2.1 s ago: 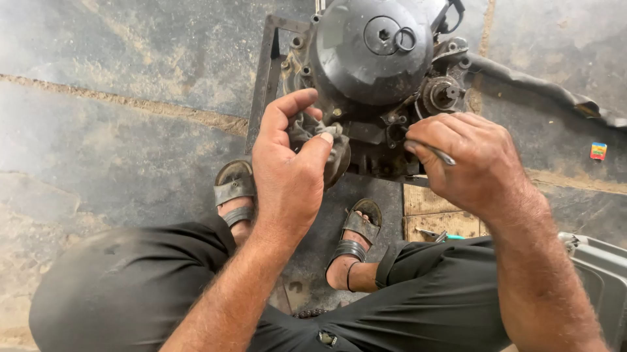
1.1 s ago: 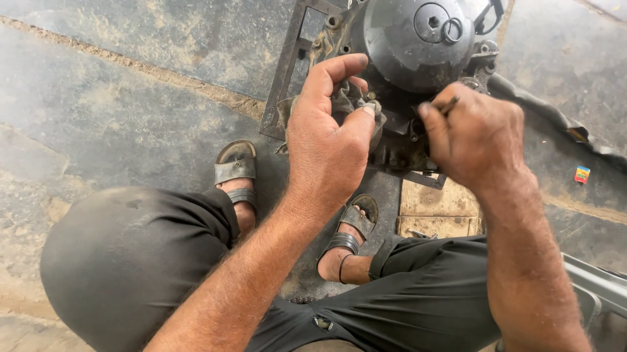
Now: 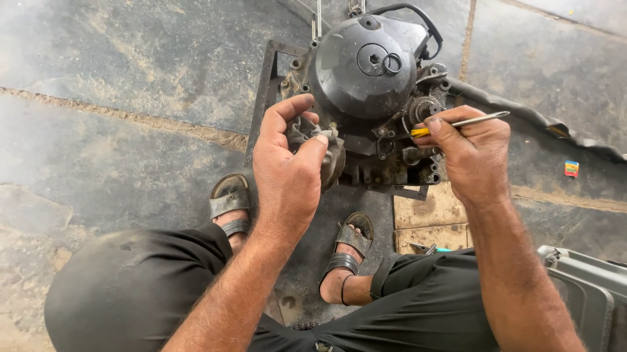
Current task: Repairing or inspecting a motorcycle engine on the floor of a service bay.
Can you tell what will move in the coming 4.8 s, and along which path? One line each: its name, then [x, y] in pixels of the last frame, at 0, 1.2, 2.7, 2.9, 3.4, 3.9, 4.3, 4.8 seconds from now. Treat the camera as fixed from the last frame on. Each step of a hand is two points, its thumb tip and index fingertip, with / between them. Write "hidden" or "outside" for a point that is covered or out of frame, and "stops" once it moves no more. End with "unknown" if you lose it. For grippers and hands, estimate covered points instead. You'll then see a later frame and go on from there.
screwdriver shaft with yellow collar: [441, 127] [428, 114] [434, 150] [473, 137] [434, 144] [436, 159] [522, 133] [517, 104]
dirty grey rag: [318, 147] [320, 154] [323, 152] [322, 151] [325, 155] stops
left hand: [320, 141]/[310, 101] [319, 143]/[309, 102] [320, 144]/[310, 103] [319, 143]/[308, 102] [322, 146]/[313, 103] [323, 147]/[313, 105] [324, 148]/[314, 107] [324, 153]/[314, 112]
right hand: [431, 120]/[427, 120] [417, 121]/[407, 124] [419, 151]/[413, 151] [448, 138]/[442, 127] [416, 151]/[408, 145] [411, 162]/[408, 151] [495, 125]/[496, 118] [520, 96]/[524, 76]

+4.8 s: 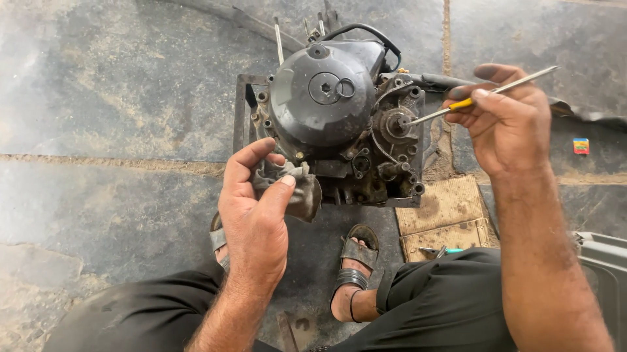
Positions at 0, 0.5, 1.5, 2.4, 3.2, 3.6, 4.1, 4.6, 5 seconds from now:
screwdriver shaft with yellow collar: [480, 97] [482, 91] [420, 116] [413, 125] [425, 120] [411, 126] [411, 127] [423, 120] [405, 130]
right hand: [481, 88]/[480, 68] [477, 85]/[481, 73] [409, 123]/[401, 114] [403, 129]/[404, 123] [417, 121]/[416, 114] [400, 129]/[398, 126] [399, 130]/[399, 126] [415, 119]/[417, 112] [395, 133]/[395, 127]

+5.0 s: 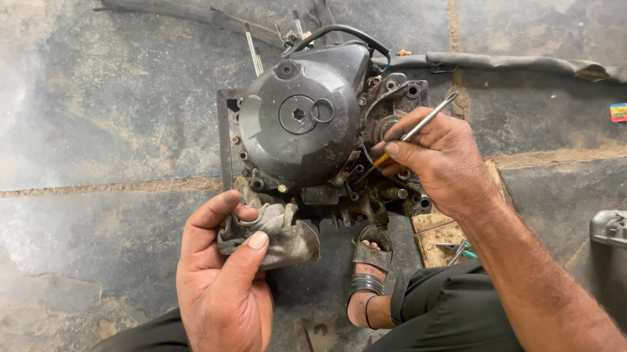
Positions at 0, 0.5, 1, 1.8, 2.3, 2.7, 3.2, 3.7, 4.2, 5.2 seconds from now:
screwdriver shaft with yellow collar: [402, 142] [423, 125] [400, 135] [413, 127] [413, 171] [419, 174] [382, 217] [420, 140] [413, 149] [407, 134]
dirty grey rag: [271, 235] [270, 232] [274, 230] [271, 230] [267, 230] [273, 232] [305, 220] [294, 230] [281, 204] [281, 204]
left hand: [258, 240]/[232, 196] [255, 238]/[233, 196] [260, 236]/[237, 195] [255, 240]/[236, 199] [253, 240]/[231, 199] [261, 242]/[240, 199] [337, 259]/[315, 209] [318, 264]/[320, 219] [310, 289]/[316, 252] [315, 279]/[308, 214]
right hand: [390, 147]/[389, 141] [414, 127]/[414, 119] [390, 141]/[384, 135] [400, 136]/[398, 130] [405, 187]/[397, 179] [415, 193]/[406, 182] [361, 238]/[358, 220] [406, 135]/[407, 132] [403, 161]/[393, 149] [400, 143]/[393, 136]

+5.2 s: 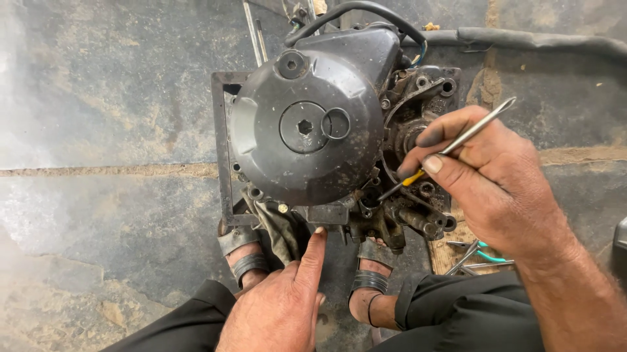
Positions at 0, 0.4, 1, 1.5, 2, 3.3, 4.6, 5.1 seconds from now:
screwdriver shaft with yellow collar: [443, 153] [444, 156] [442, 155] [439, 152] [444, 152] [447, 149] [463, 142] [440, 156]
right hand: [432, 163]/[423, 153] [431, 166]/[426, 162] [436, 164]/[433, 149] [430, 156]/[428, 148] [436, 160]/[432, 147] [434, 158]/[431, 152] [456, 143]/[457, 131] [433, 161]/[430, 155]

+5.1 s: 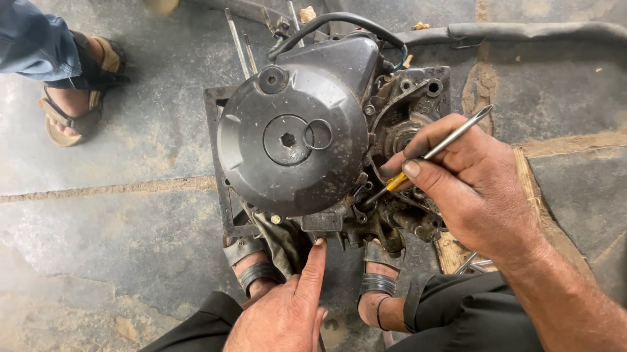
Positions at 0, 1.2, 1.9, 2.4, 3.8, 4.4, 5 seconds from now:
screwdriver shaft with yellow collar: [421, 161] [420, 156] [445, 142] [437, 176] [405, 233] [390, 237] [411, 196]
left hand: [320, 318]/[312, 240] [318, 313]/[312, 237] [315, 320]/[312, 239] [310, 327]/[311, 254] [301, 311]/[309, 262] [307, 311]/[314, 268] [305, 307]/[310, 278]
right hand: [416, 166]/[412, 161] [412, 163]/[408, 156] [466, 122]/[453, 102] [425, 174]/[421, 171] [389, 233]/[380, 233] [372, 240]/[367, 235] [394, 196]/[397, 191]

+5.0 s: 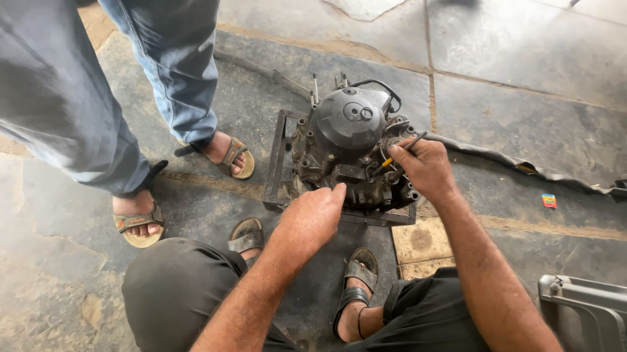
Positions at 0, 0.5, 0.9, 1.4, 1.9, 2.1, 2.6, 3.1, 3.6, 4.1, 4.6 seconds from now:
screwdriver shaft with yellow collar: [400, 154] [405, 146] [400, 170] [378, 192] [408, 141] [399, 140] [396, 156] [402, 153] [384, 172] [419, 163] [399, 175]
left hand: [327, 211]/[335, 193] [303, 177]/[320, 151] [303, 156]/[312, 132] [336, 158]/[347, 136] [312, 181]/[328, 167] [292, 179]/[310, 163] [284, 180]/[299, 155] [296, 177]/[308, 150] [287, 165]/[307, 147] [293, 169]/[301, 157] [300, 167]/[311, 154]
right hand: [392, 150]/[392, 153] [393, 148]/[391, 147] [387, 173]/[385, 166] [377, 198]/[373, 188] [400, 141]/[399, 136] [394, 138]/[390, 139] [388, 154]/[386, 158] [396, 152]/[393, 155] [378, 175]/[383, 179] [411, 157]/[411, 164] [391, 173]/[392, 179]

